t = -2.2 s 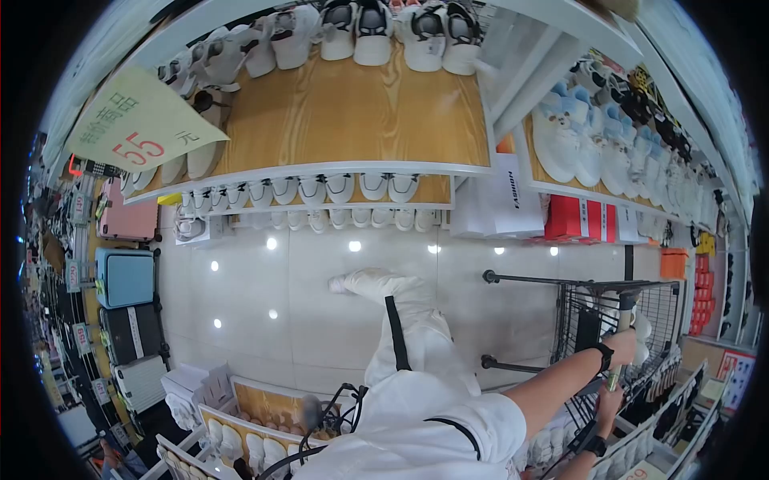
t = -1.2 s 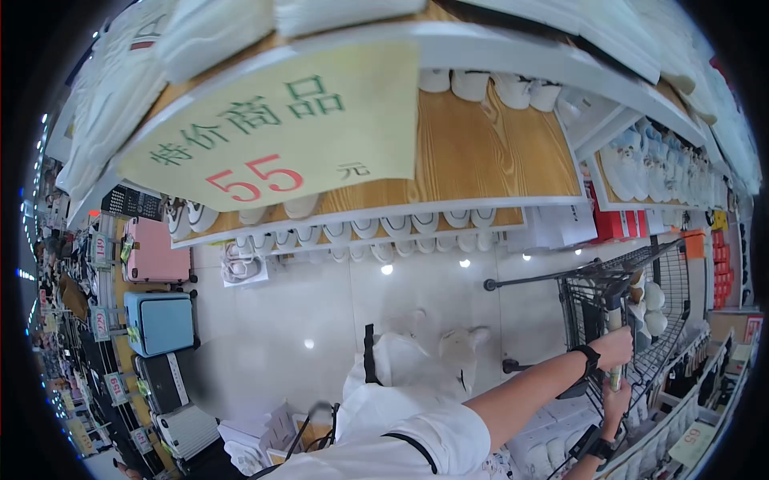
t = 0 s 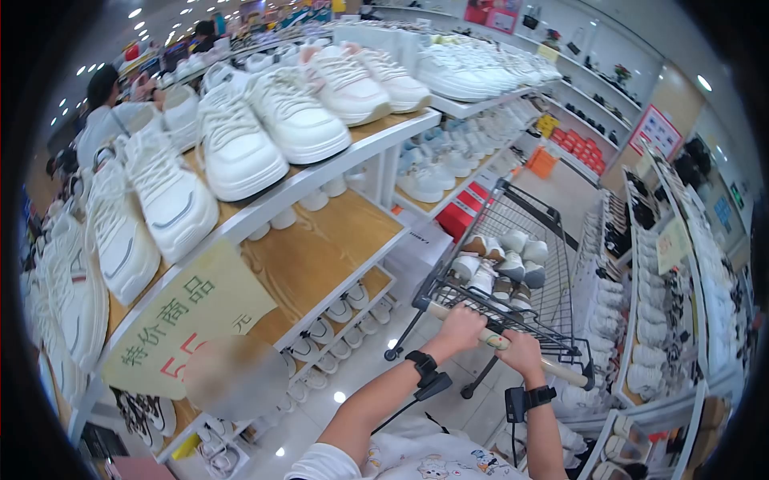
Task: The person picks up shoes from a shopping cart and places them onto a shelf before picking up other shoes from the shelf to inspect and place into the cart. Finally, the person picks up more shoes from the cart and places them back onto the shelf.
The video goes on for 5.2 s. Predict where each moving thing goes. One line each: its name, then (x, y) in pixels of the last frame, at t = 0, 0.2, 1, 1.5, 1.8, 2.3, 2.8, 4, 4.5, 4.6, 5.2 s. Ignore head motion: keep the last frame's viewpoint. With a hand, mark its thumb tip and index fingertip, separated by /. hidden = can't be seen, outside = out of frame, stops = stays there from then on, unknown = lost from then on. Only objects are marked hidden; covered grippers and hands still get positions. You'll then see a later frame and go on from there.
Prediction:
wire shopping cart: (511, 276) (518, 278) (535, 275) (527, 269) (520, 267) (521, 267) (523, 266) (521, 270) (520, 272) (519, 273) (512, 273)
left hand: (474, 336)/(474, 328) (478, 336)/(478, 329) (491, 340)/(491, 334) (480, 338)/(479, 334) (476, 337)/(478, 332) (478, 334)/(480, 331) (481, 333)/(484, 328) (481, 332)/(482, 330) (479, 339)/(480, 334) (477, 342)/(479, 337) (464, 349)/(467, 344)
right hand: (498, 349)/(503, 343) (502, 349)/(507, 344) (514, 353)/(520, 346) (503, 352)/(508, 346) stops

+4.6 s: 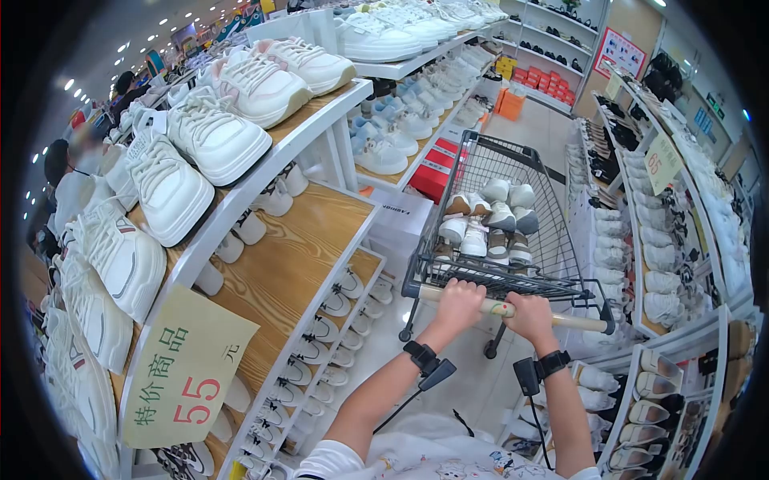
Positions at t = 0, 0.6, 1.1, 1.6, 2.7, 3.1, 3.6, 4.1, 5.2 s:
wire shopping cart: (502, 222) (494, 224) (491, 232) (502, 233) (464, 253) (487, 237) (505, 218) (520, 216) (527, 220)
left hand: (474, 305)/(475, 300) (462, 317)/(463, 311) (452, 332)/(455, 326) (457, 329)/(456, 327) (455, 329)/(456, 323) (457, 331)/(458, 323) (455, 332)/(457, 328) (461, 328)/(463, 326) (460, 324)/(458, 325)
right hand: (504, 311)/(511, 307) (492, 322)/(501, 317) (485, 338)/(492, 333) (489, 338)/(494, 331) (489, 336)/(492, 329) (491, 337)/(497, 330) (492, 349)/(491, 333) (496, 350)/(487, 337) (494, 351)/(485, 339)

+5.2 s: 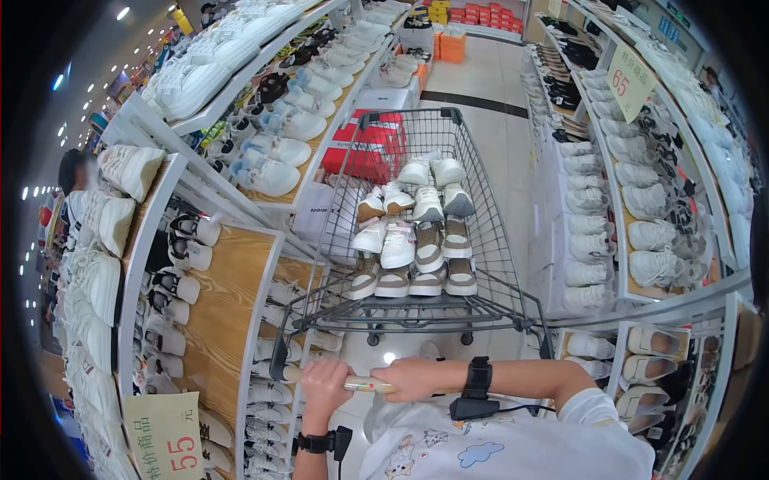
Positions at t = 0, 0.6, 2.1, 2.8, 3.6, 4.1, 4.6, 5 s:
brown and white sneaker: (427, 283) (427, 283) (427, 283) (427, 283) (427, 283) (441, 296) stops
left hand: (350, 373)/(342, 378) (349, 374)/(346, 377) (379, 395)/(366, 400) (370, 397)/(360, 403) (406, 321)/(402, 308) (428, 303)/(433, 297) (435, 316)/(453, 296) (444, 312)/(453, 306)
right hand: (389, 400)/(383, 384) (388, 400)/(384, 383) (446, 289)/(443, 279) (433, 311)/(422, 293) (478, 306)/(472, 291) (474, 309)/(462, 292) (473, 305)/(461, 302) (471, 298)/(461, 299)

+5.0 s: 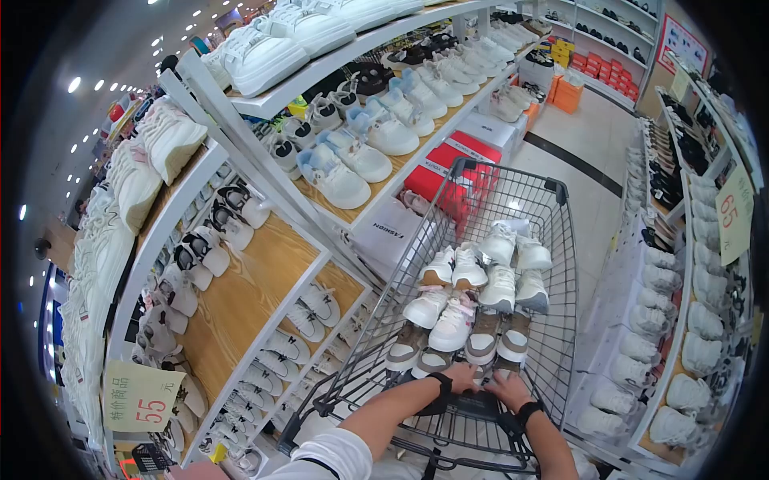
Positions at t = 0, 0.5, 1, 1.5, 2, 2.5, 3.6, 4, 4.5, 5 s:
brown and white sneaker: (471, 374) (473, 374) (467, 383) (261, 347) (232, 289) (255, 278) (260, 269) stops
brown and white sneaker: (506, 372) (508, 372) (515, 416) (337, 350) (254, 264) (267, 255) (278, 242) stops
brown and white sneaker: (483, 337) (483, 337) (483, 337) (483, 337) (483, 337) (483, 337) (483, 337) (483, 337) (483, 337) (483, 354)
brown and white sneaker: (514, 337) (514, 337) (514, 337) (514, 337) (514, 337) (514, 337) (514, 337) (514, 337) (512, 358) (505, 358)
left hand: (463, 394)/(475, 392) (469, 387)/(477, 388) (460, 391)/(480, 394) (263, 391)/(257, 380) (246, 329)/(254, 307) (279, 316)/(271, 290) (275, 307)/(254, 284) (269, 378)/(268, 375) (300, 424)/(303, 411) (473, 363)/(470, 356)
right hand: (496, 391)/(487, 387) (510, 387)/(500, 375) (562, 411)/(556, 388) (454, 376)/(413, 357) (293, 298)/(273, 296) (297, 297)/(278, 282) (370, 282)/(364, 268) (500, 371)/(502, 355) (505, 378)/(517, 370) (504, 367)/(509, 376)

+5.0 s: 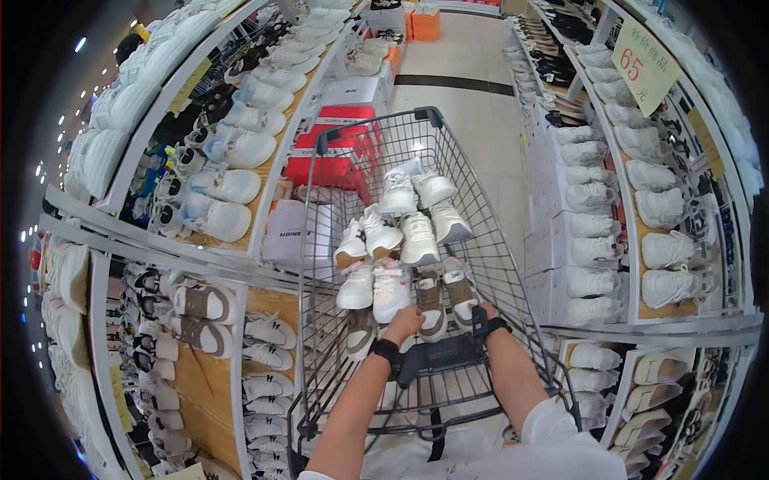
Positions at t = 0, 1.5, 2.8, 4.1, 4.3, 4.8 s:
brown and white sneaker: (430, 305) (405, 326) (213, 433) (205, 406) (204, 405) (186, 408)
brown and white sneaker: (461, 295) (461, 292) (206, 374) (198, 387) (195, 387) (187, 380)
left hand: (424, 319)/(420, 313) (392, 352)/(402, 339) (230, 449)/(231, 440) (224, 407)/(207, 413) (225, 407)/(209, 412) (220, 426)/(210, 427)
right hand: (463, 305)/(474, 309) (469, 288)/(471, 295) (228, 372)/(234, 358) (216, 392)/(190, 366) (216, 390)/(189, 366) (221, 402)/(207, 385)

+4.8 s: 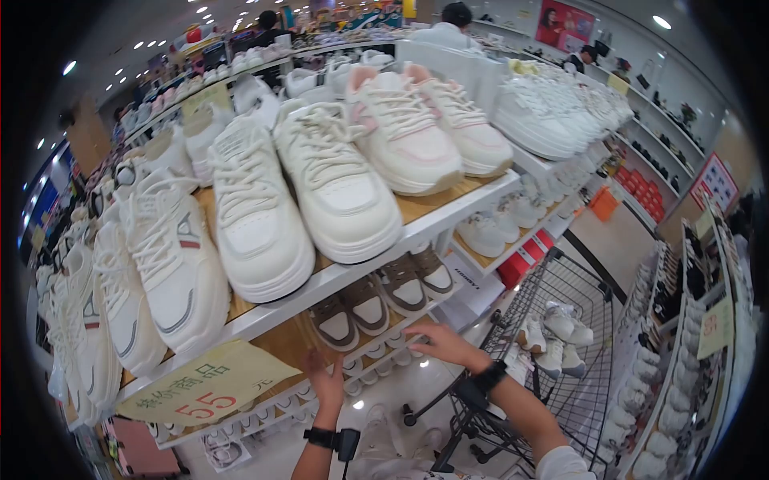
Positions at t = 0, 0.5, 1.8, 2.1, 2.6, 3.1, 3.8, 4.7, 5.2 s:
wire shopping cart: (541, 350) (540, 369) (531, 366) (531, 364) (524, 369) (528, 365) (532, 363) stops
left hand: (340, 359)/(321, 348) (471, 423)/(467, 409) (475, 434)/(469, 423) (473, 436)/(466, 425) (473, 435)/(463, 426) (472, 435)/(463, 425) (473, 433)/(464, 423) (475, 429)/(466, 421) (480, 425)/(471, 417)
right hand: (413, 349)/(407, 325) (593, 416)/(607, 405) (590, 415)/(589, 415) (590, 416)/(589, 417) (585, 414)/(587, 411) (587, 419)/(593, 414) (585, 420)/(595, 413) (588, 417)/(597, 407) (590, 407)/(594, 401)

